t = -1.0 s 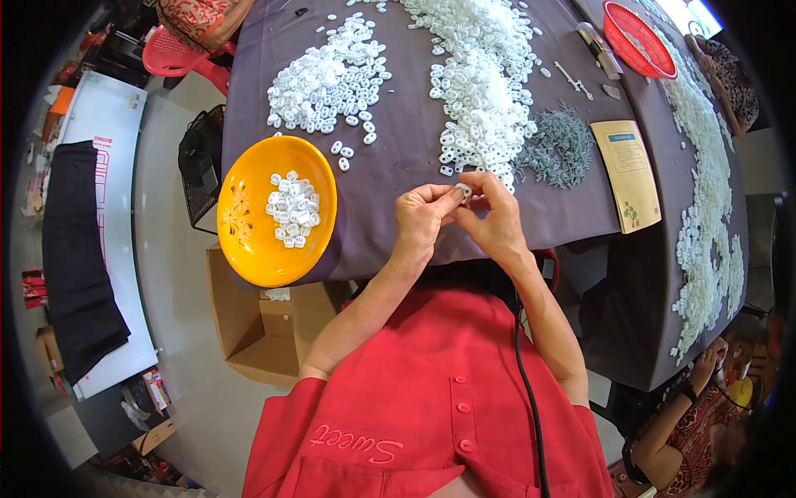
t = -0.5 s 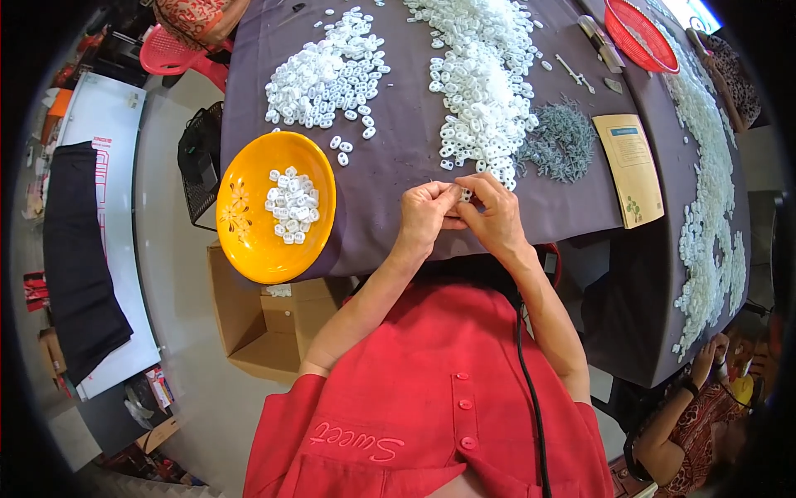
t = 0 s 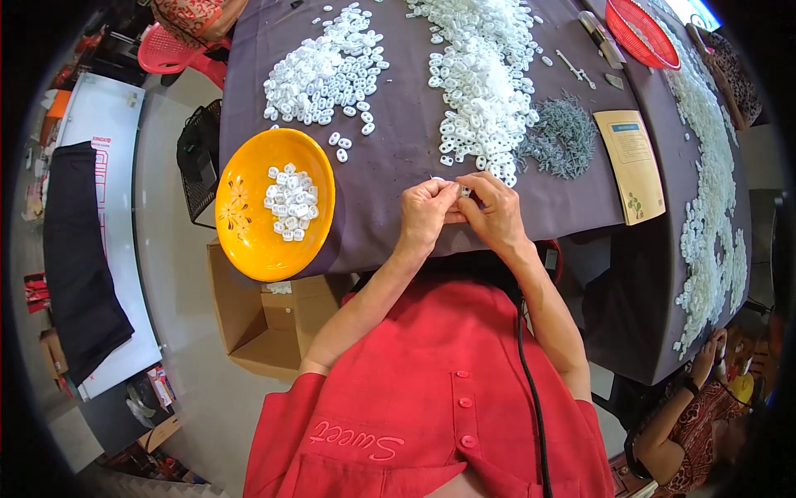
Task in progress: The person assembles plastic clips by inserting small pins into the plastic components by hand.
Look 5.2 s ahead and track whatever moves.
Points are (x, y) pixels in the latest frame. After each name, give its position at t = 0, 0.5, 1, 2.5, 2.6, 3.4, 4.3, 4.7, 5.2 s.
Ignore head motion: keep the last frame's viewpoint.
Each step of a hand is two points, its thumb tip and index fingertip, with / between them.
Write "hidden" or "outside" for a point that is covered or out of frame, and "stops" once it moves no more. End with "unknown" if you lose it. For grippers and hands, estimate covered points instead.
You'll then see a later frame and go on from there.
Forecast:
left hand: (454, 182)/(462, 190) (457, 184)/(463, 191) (456, 184)/(463, 191) (464, 177)/(462, 174) (471, 178)/(470, 174) (526, 175)/(528, 179) (533, 166)/(532, 175) (536, 169)/(533, 183) (521, 181)/(518, 182)
right hand: (465, 196)/(463, 181) (467, 195)/(465, 183) (467, 196)/(466, 181) (536, 172)/(537, 173) (537, 173)/(537, 173) (536, 177)/(537, 179) (540, 173)/(538, 177) (541, 171)/(538, 178) (549, 172)/(551, 170)

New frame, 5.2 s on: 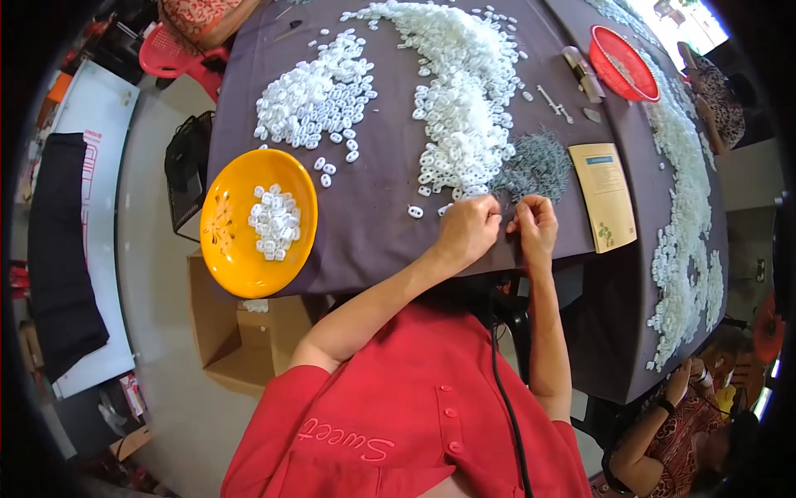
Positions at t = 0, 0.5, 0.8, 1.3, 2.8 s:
white oval plastic clip: (415, 212) (420, 193) (428, 203) (447, 212) (450, 218)
small gray pin: hidden (511, 204) (501, 206) (453, 217) (456, 221)
left hand: (493, 213)/(490, 213) (423, 196)/(415, 189) (428, 200)/(423, 200) (446, 216)/(447, 212) (445, 216)/(446, 218)
right hand: (521, 204)/(523, 203) (513, 209)/(511, 205) (502, 211)/(499, 206) (456, 218)/(454, 216) (461, 224)/(461, 214)

